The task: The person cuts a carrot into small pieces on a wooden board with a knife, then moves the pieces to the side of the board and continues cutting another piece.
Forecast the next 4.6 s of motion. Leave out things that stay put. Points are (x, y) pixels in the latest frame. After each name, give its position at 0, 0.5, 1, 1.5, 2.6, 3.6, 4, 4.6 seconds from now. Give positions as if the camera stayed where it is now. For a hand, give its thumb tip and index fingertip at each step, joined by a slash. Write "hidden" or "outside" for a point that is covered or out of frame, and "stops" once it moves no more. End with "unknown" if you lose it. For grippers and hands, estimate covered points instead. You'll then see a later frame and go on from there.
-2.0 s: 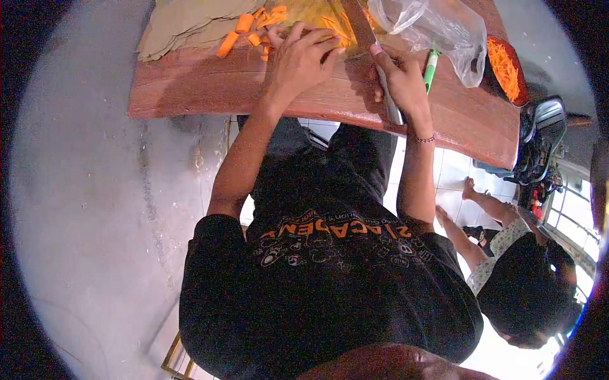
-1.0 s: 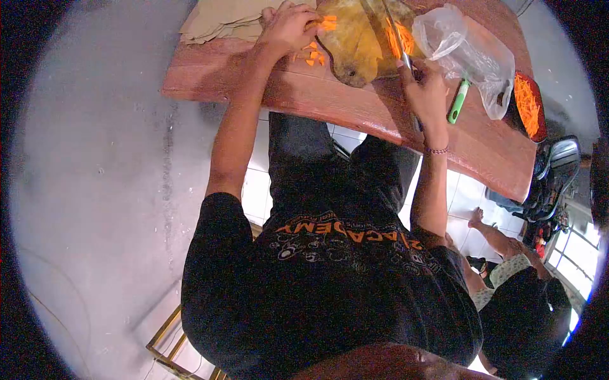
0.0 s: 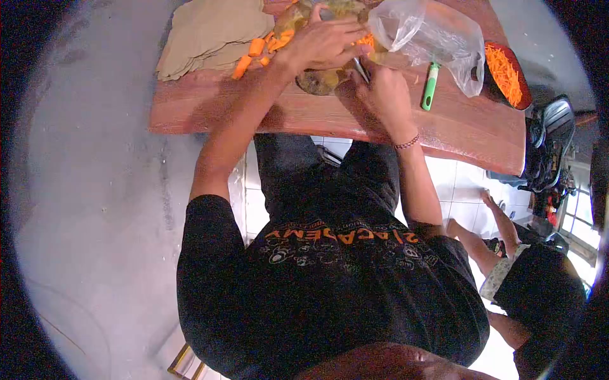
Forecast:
steel kitchen knife: (356, 61) (358, 65) (360, 53) (352, 60) (345, 63) (354, 65) (375, 62) (364, 69)
small stack of carrot slices: (283, 38) (283, 38) (283, 38) (287, 39) (315, 54) stops
left hand: (360, 48)/(364, 32) (360, 62)/(356, 44) (283, 36)/(277, 25) (287, 43)/(284, 32) (287, 40)/(284, 31) (294, 49)/(289, 44) (299, 37)/(292, 34) (297, 44)/(291, 40)
right hand: (351, 75)/(361, 68) (352, 74)/(363, 68) (361, 67)/(368, 59) (354, 77)/(360, 75) (345, 78)/(348, 83) (354, 78)/(354, 79) (376, 75)/(378, 77) (364, 84)/(358, 93)

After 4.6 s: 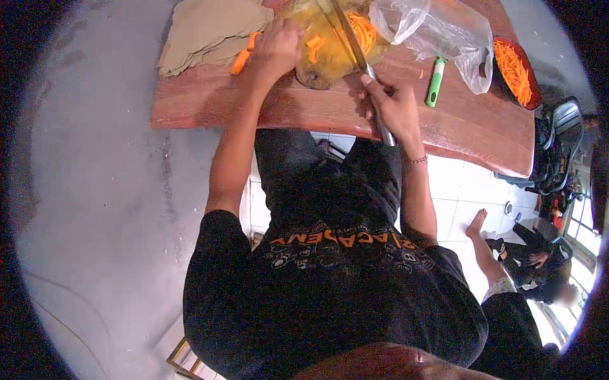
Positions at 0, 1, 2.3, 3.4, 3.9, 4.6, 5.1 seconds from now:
steel kitchen knife: (364, 63) (371, 61) (348, 67) (341, 63) (343, 56) (337, 52) (345, 49)
small stack of carrot slices: (314, 47) (311, 45) (327, 54) (323, 53) (331, 53) stops
left hand: (296, 37)/(291, 33) (313, 57)/(314, 41) (320, 58)/(318, 51) (324, 63)/(327, 57) stops
right hand: (363, 78)/(358, 87) (373, 74)/(366, 90) (353, 80)/(348, 93) (345, 72)/(350, 76) (347, 63)/(347, 75) (341, 60)/(346, 69) (348, 56)/(352, 61)

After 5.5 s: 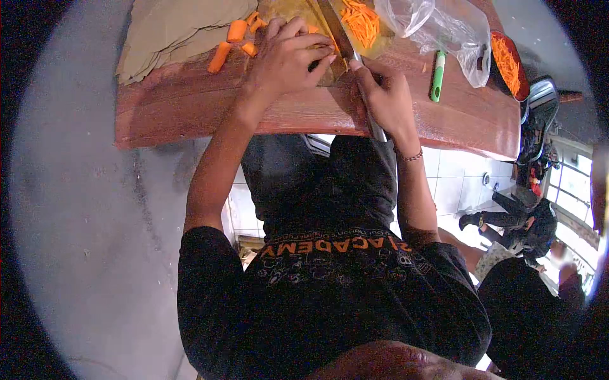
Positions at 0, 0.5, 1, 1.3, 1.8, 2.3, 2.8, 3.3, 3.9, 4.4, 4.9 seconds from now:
steel kitchen knife: (348, 52) (339, 34) (354, 43) (347, 56) (348, 51) (341, 36) (344, 52) (340, 45) (342, 42) (339, 43) (347, 33)
left hand: (329, 59)/(327, 52) (328, 59)/(326, 50) (321, 53)/(316, 45) (322, 57)/(316, 49) (324, 56)/(315, 46) (328, 61)/(322, 46) stops
right hand: (355, 63)/(353, 68) (343, 41)/(347, 47) (359, 50)/(359, 60) (349, 67)/(346, 83) (352, 60)/(350, 72) (344, 41)/(339, 63) (349, 59)/(348, 68) (342, 50)/(345, 57) (347, 51)/(346, 69) (344, 54)/(346, 64) (352, 40)/(350, 53)

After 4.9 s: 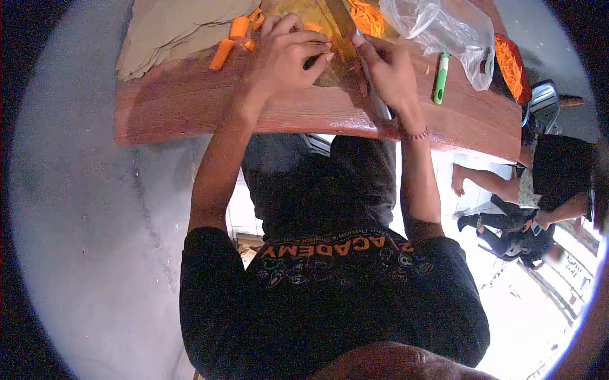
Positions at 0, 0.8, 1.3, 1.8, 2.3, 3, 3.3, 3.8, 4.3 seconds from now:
steel kitchen knife: (352, 32) (337, 28) (345, 42) (355, 39) (359, 42) (357, 45) (358, 51) (354, 40) (346, 46)
flat carrot slice: (313, 27) (313, 27) (311, 28) (314, 28) (315, 30) (324, 34) (325, 34) (323, 33) (314, 36)
left hand: (328, 56)/(325, 47) (325, 56)/(323, 47) (307, 34)/(308, 22) (310, 35)/(303, 26) (312, 31)/(303, 18) (325, 46)/(319, 30) (316, 42)/(318, 21) (316, 41)/(316, 24) (314, 46)/(301, 23)
right hand: (356, 40)/(354, 53) (338, 30)/(342, 38) (348, 46)/(347, 58) (360, 43)/(355, 57) (363, 47)/(356, 69) (360, 52)/(356, 67) (360, 56)/(357, 75) (355, 44)/(351, 64) (351, 50)/(346, 71)

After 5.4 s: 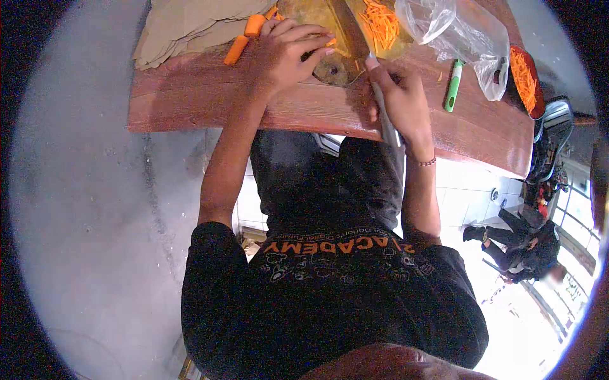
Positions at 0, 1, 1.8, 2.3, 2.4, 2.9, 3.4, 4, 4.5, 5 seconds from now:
steel kitchen knife: (367, 55) (354, 52) (347, 54) (342, 52) (341, 50) (344, 43) (342, 49) (335, 36) (344, 48) (339, 50)
right hand: (368, 61)/(362, 81) (358, 61)/(356, 74) (353, 62)/(354, 71) (346, 64)/(353, 67) (345, 62)/(352, 65) (348, 51)/(349, 66) (347, 58)/(352, 65) (337, 43)/(337, 53) (349, 54)/(350, 62) (344, 57)/(348, 63)

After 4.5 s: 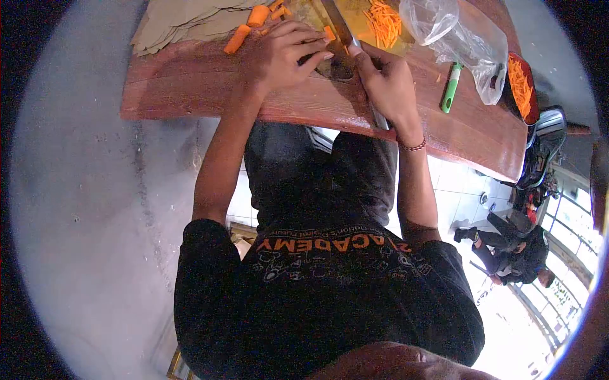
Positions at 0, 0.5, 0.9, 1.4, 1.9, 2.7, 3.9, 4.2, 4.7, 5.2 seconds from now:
steel kitchen knife: (349, 43) (343, 44) (339, 34) (342, 32) (346, 46) (348, 41) (361, 36) (373, 36) (372, 41) (375, 43)
left hand: (325, 54)/(325, 42) (325, 54)/(326, 43) (324, 53)/(325, 42) (326, 55)/(326, 43) (328, 57)/(327, 46) (327, 56)/(324, 44) (317, 42)/(319, 34) (295, 23)/(297, 15) (297, 39)/(316, 18) (375, 45)/(384, 22)
right hand: (354, 49)/(353, 57) (348, 52)/(351, 58) (343, 38)/(347, 46) (346, 36)/(350, 48) (351, 52)/(351, 57) (352, 48)/(354, 57) (362, 40)/(361, 44) (373, 44)/(374, 51) (371, 59)/(380, 44) (377, 71)/(384, 47)

